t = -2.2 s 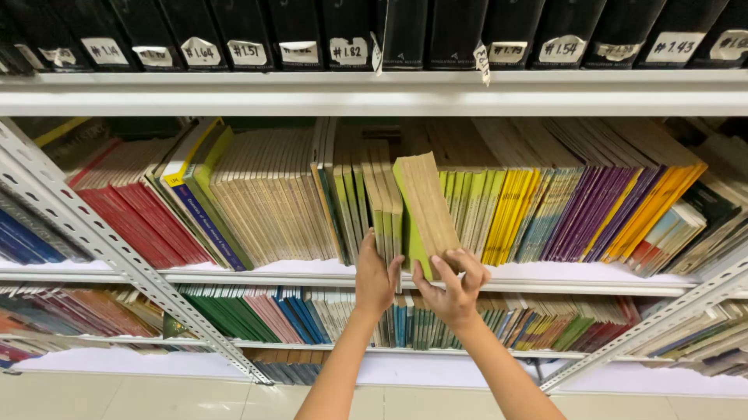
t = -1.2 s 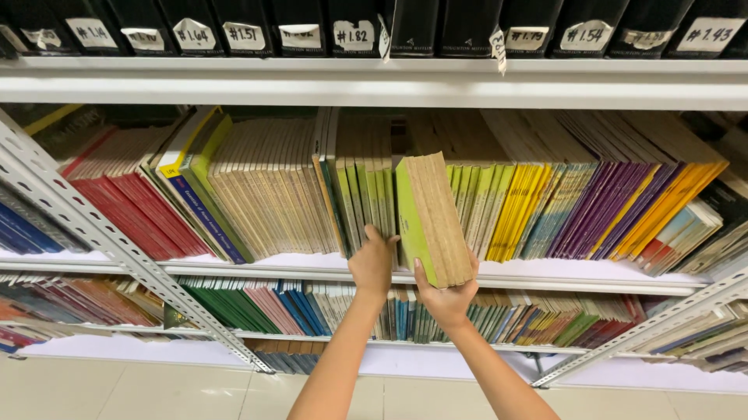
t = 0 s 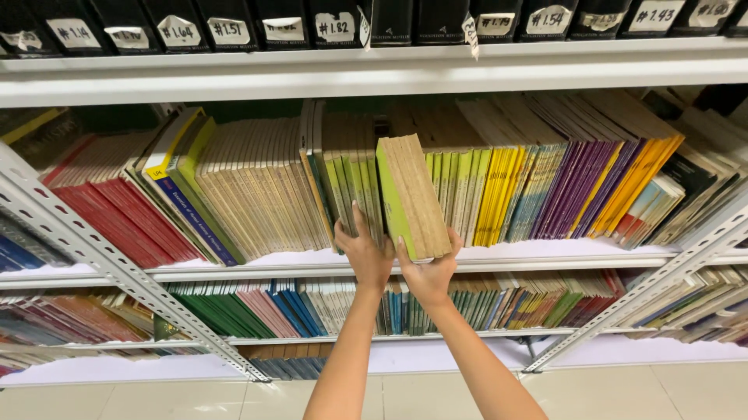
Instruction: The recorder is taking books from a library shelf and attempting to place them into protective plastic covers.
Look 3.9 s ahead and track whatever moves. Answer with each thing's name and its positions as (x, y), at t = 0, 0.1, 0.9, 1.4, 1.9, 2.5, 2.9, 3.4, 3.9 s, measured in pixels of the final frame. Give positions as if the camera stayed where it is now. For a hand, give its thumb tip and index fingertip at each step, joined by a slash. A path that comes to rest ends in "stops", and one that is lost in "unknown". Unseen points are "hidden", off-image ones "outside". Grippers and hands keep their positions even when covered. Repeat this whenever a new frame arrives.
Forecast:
left hand: (387, 238)/(352, 204) (386, 239)/(351, 205) (384, 240)/(361, 223) (383, 236)/(363, 215) (388, 264)/(329, 250) (400, 273)/(346, 249) (408, 251)/(358, 245) (388, 261)/(330, 247) (390, 261)/(332, 243)
right hand: (401, 243)/(438, 227) (399, 242)/(440, 226) (396, 241)/(440, 223) (394, 238)/(436, 218) (396, 239)/(439, 220) (388, 247)/(406, 234) (397, 243)/(423, 231) (394, 250)/(420, 234) (394, 251)/(415, 238)

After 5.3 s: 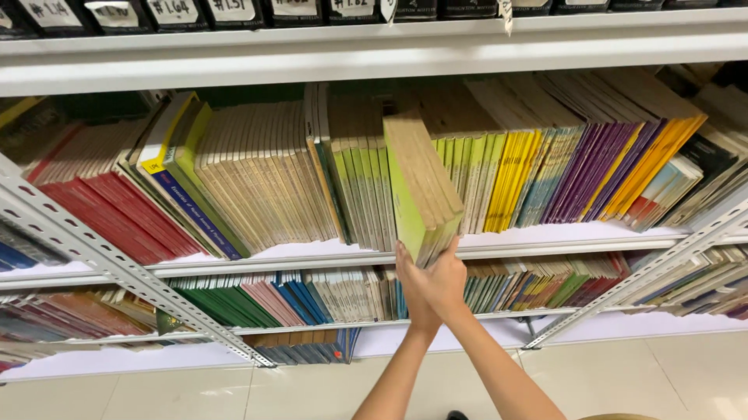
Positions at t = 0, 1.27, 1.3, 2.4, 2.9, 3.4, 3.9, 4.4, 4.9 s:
stack of lime-green textbooks: (422, 187) (449, 200) (449, 202) (290, 395) outside outside outside outside hidden
lime-green illustrated textbook: hidden (471, 197) (473, 198) (314, 402) outside outside outside hidden hidden
left hand: (450, 271)/(404, 247) (478, 246)/(445, 237) (479, 247)/(445, 237) outside/(254, 419) outside outside outside unknown
right hand: (403, 252)/(447, 238) (468, 209)/(461, 196) (465, 211)/(458, 196) (332, 352)/(324, 340) outside outside outside outside unknown

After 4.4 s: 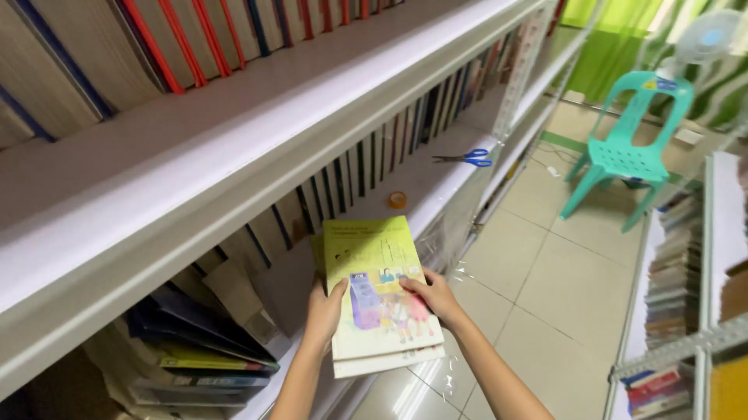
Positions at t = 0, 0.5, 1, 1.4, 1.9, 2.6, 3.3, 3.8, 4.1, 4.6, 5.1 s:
stack of lime-green textbooks: (376, 301) (374, 268) (376, 255) stops
lime-green illustrated textbook: (380, 288) (368, 258) (366, 249) stops
clear plastic cover sheet: (446, 245) (446, 245) (446, 245) (446, 245) (433, 252) (433, 240) (479, 245) (484, 228) (450, 237) (437, 240) (427, 239)
left hand: (345, 281)/(338, 270) (346, 253)/(327, 258) (367, 246)/(354, 247) (386, 245)/(361, 244) (420, 269)/(408, 255) (459, 279)/(458, 263) (529, 279)/(481, 245) (456, 256)/(448, 256) (368, 263)/(369, 265) (347, 256)/(356, 275) (338, 271)/(345, 288)
right hand: (404, 281)/(401, 273) (382, 242)/(388, 238) (433, 204)/(443, 191) (434, 261)/(437, 232) (441, 268)/(455, 250) (430, 259)/(451, 237) (450, 227)/(451, 230) (453, 175)/(434, 185) (443, 204)/(427, 189) (407, 199)/(403, 183) (370, 266)/(353, 232)

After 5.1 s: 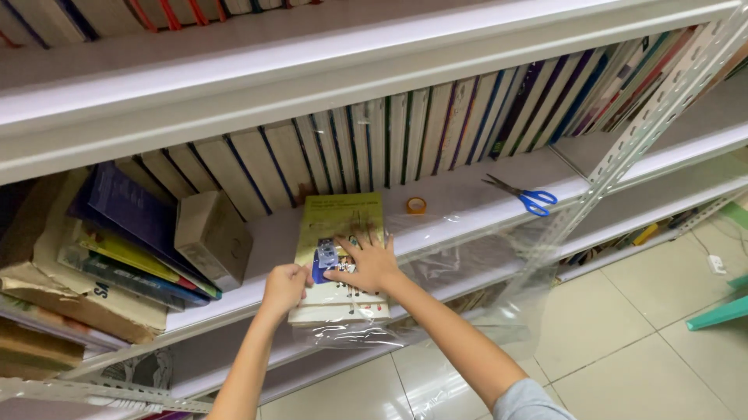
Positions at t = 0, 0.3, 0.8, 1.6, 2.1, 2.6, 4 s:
lime-green illustrated textbook: (340, 250) (340, 250) (340, 250) (339, 249) (345, 241) (285, 214) (405, 310)
clear plastic cover sheet: (415, 278) (412, 278) (406, 283) (419, 272) (427, 268) (424, 271) (424, 284)
left hand: (308, 266)/(310, 285) (325, 296)/(304, 287) (285, 305)/(284, 305) (308, 270)/(293, 270) (331, 265)/(308, 263) (270, 233)/(246, 223) (308, 295)/(295, 269)
right hand: (327, 278)/(338, 235) (327, 282)/(337, 235) (333, 267)/(345, 231) (369, 241)/(377, 219) (379, 233)/(398, 212) (357, 247)/(358, 236) (416, 273)/(407, 269)

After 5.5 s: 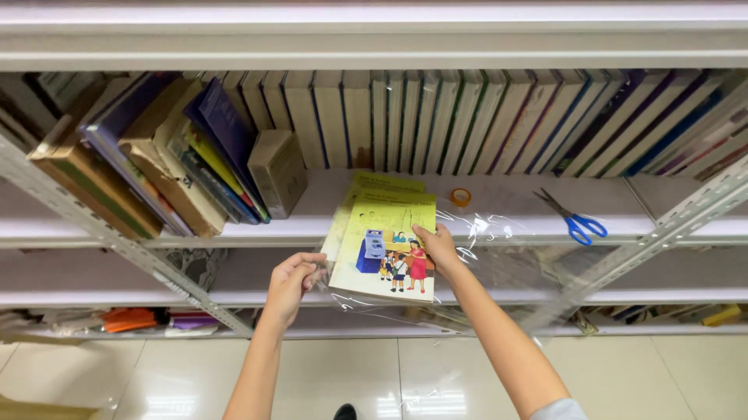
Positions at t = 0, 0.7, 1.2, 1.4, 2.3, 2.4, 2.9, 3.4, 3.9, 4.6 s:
lime-green illustrated textbook: (387, 244) (375, 224) (374, 229) (371, 229) (347, 227) (349, 229) (353, 227) (342, 198) (363, 200) (363, 202)
clear plastic cover sheet: (450, 268) (455, 263) (435, 266) (429, 265) (432, 265) (432, 266) (435, 264) (429, 259) (452, 262) (455, 258)
left hand: (313, 268)/(325, 258) (306, 210)/(321, 202) (276, 255)/(282, 250) (273, 262)/(279, 256) (290, 251)/(294, 247) (288, 250)/(295, 244) (295, 247)/(303, 235) (299, 202)/(296, 183) (324, 210)/(325, 185) (321, 218)/(322, 193)
right hand: (415, 225)/(420, 225) (407, 216)/(415, 214) (405, 219)/(419, 203) (398, 221)/(418, 205) (368, 234)/(404, 208) (369, 235)/(403, 205) (373, 236)/(395, 216) (401, 231)/(410, 212) (442, 249)/(449, 231) (508, 231)/(501, 217)

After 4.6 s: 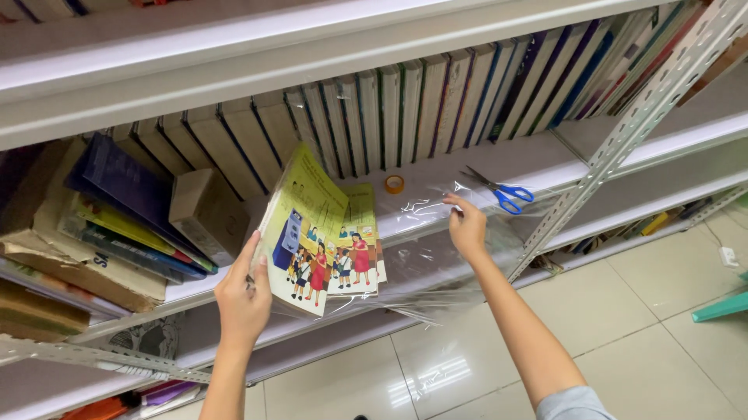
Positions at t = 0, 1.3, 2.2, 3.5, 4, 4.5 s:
lime-green illustrated textbook: (303, 229) (317, 241) (334, 251) (318, 241) (317, 250) (317, 250)
clear plastic cover sheet: (411, 254) (368, 265) (357, 288) (372, 276) (376, 280) (392, 279)
left hand: (262, 259)/(255, 232) (217, 308)/(232, 285) (221, 318)/(240, 303) (276, 319)/(284, 307) (268, 314)/(275, 310) (340, 288)/(320, 264)
right hand: (455, 210)/(445, 199) (352, 230)/(342, 219) (360, 217)/(348, 209) (367, 224)/(361, 238) (374, 283)/(370, 288) (411, 268)/(422, 247)

